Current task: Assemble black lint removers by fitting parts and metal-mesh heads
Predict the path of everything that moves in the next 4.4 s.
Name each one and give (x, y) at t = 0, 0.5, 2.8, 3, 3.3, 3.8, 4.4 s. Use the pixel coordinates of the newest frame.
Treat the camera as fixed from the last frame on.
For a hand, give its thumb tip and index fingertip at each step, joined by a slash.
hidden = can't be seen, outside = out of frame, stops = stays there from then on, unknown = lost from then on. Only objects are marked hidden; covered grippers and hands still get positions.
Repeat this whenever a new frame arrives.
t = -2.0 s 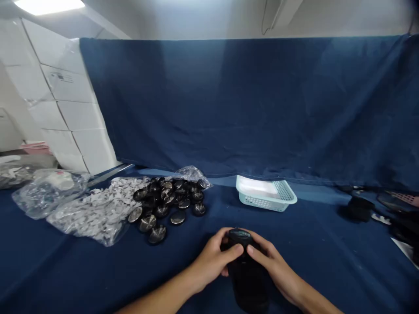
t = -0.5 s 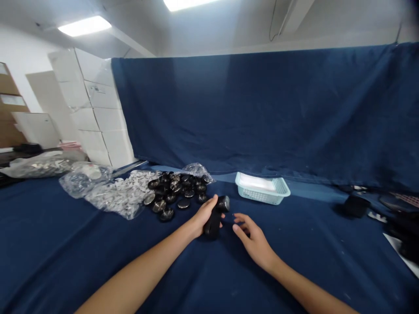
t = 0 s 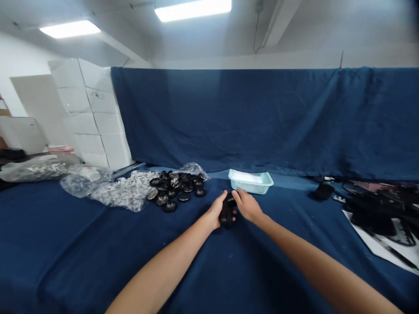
black lint remover with mesh head: (228, 212) (225, 210) (223, 199) stops
right hand: (234, 192)/(234, 195) (225, 189)/(227, 192) (220, 189)/(221, 185) stops

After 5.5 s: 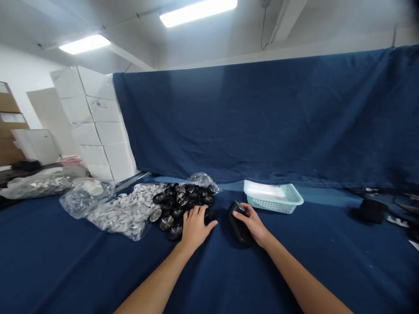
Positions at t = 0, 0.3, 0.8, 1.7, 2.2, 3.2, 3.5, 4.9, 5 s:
black lint remover with mesh head: (240, 224) (237, 228) (234, 229) (233, 228) (234, 228) (234, 228) (233, 230) (225, 236) (225, 233)
right hand: (235, 212)/(238, 205) (229, 221)/(232, 208) (230, 222)/(228, 209) (229, 218)/(230, 208) (230, 219)/(231, 211) (229, 219)/(231, 213) (228, 220)/(231, 212) (226, 226)/(233, 210) (225, 224)/(233, 207)

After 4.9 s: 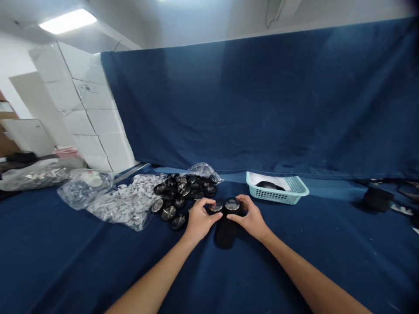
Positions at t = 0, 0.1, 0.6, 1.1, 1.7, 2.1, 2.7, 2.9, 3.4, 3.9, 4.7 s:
black lint remover with mesh head: (228, 225) (228, 222) (228, 213) (232, 212) (236, 213) (237, 211) (237, 210) (238, 209) (238, 208) (239, 207) (235, 203)
round metal-mesh head: (215, 207) (216, 204) (215, 198) (216, 198) (217, 200) (220, 202) (223, 204) (225, 205) (228, 209) (229, 211) (232, 212)
left hand: (221, 214)/(216, 204) (220, 212)/(216, 202) (217, 207)/(216, 198) (215, 207)/(217, 198) (215, 210)/(220, 201) (218, 212)/(222, 203) (221, 213)/(225, 205) (222, 214)/(227, 205) (225, 219)/(230, 208) (227, 221)/(232, 210) (234, 223)/(228, 205)
right hand: (228, 216)/(236, 200) (228, 214)/(235, 197) (230, 211)/(238, 191) (233, 212)/(237, 190) (236, 212)/(236, 190) (237, 210)/(238, 188) (237, 208)/(240, 186) (238, 208)/(241, 185) (238, 207)/(240, 185) (240, 203)/(240, 186) (235, 205)/(240, 189)

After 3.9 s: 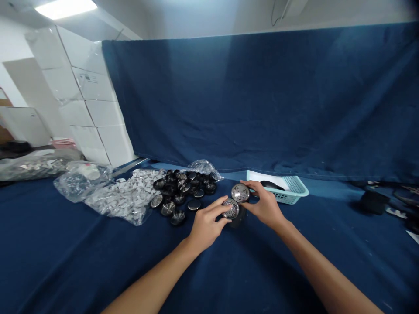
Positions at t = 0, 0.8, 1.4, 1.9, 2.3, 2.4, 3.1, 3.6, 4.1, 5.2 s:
black lint remover with mesh head: (240, 205) (236, 201) (227, 219) (227, 229) (225, 228) (225, 227) (189, 209) (191, 210) (197, 211) (159, 235)
round metal-mesh head: (230, 208) (233, 209) (212, 201) hidden hidden hidden hidden hidden hidden (207, 202)
black lint remover body: (272, 185) (272, 185) (272, 185) (272, 185) (272, 185) (272, 185) (259, 183) (253, 185) (245, 188) (231, 225)
left hand: (228, 218)/(233, 208) (234, 221)/(230, 202) (210, 206)/(213, 195) (226, 214)/(223, 199) (226, 213)/(220, 201) (225, 210)/(219, 199) (184, 187)/(200, 189) (188, 189)/(202, 193) (196, 192)/(207, 198) (162, 213)/(153, 209)
right hand: (241, 201)/(242, 184) (236, 203)/(242, 187) (231, 212)/(234, 196) (227, 218)/(229, 197) (228, 217)/(228, 197) (229, 215)/(229, 196) (262, 183)/(262, 180) unknown

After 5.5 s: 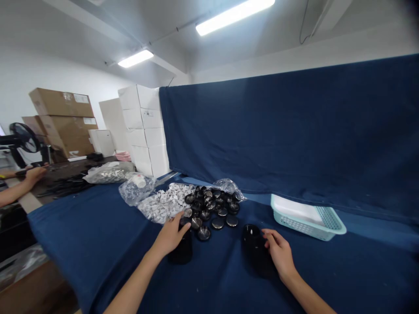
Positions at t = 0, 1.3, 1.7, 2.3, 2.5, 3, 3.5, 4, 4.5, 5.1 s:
black lint remover body: (258, 250) (257, 249) (257, 249) (256, 249) (257, 249) (257, 247) (250, 273) (253, 273) (253, 273) (257, 273)
white plastic blade rotor: hidden hidden hidden hidden hidden (193, 179) (245, 222) (245, 229) (251, 230) (255, 242)
right hand: (266, 233)/(262, 232) (264, 228)/(259, 229) (263, 229)/(259, 231) (261, 228)/(258, 232) (261, 228)/(258, 231) (261, 227)/(258, 224) (261, 230)/(256, 234) (256, 230)/(250, 226) (259, 228)/(255, 232) (261, 237)/(257, 241)

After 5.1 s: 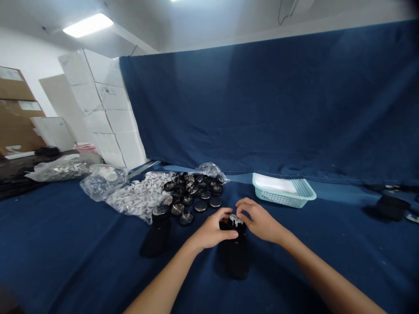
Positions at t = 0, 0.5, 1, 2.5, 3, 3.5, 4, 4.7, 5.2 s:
black lint remover body: (237, 248) (237, 248) (237, 248) (236, 251) (230, 256) (230, 257) stops
white plastic blade rotor: (236, 220) (238, 220) (237, 219) (236, 223) (237, 228) (237, 227) (237, 228) (240, 227) (241, 230)
left hand: (237, 237)/(235, 211) (238, 236)/(235, 210) (237, 236)/(234, 210) (237, 238)/(235, 211) (235, 244)/(235, 209) stops
right hand: (241, 214)/(237, 218) (244, 214)/(239, 219) (243, 214)/(240, 220) (241, 216)/(239, 223) (239, 222)/(236, 226) (237, 222)/(235, 225) (236, 226)/(233, 227) (242, 215)/(237, 219) (243, 228)/(235, 229)

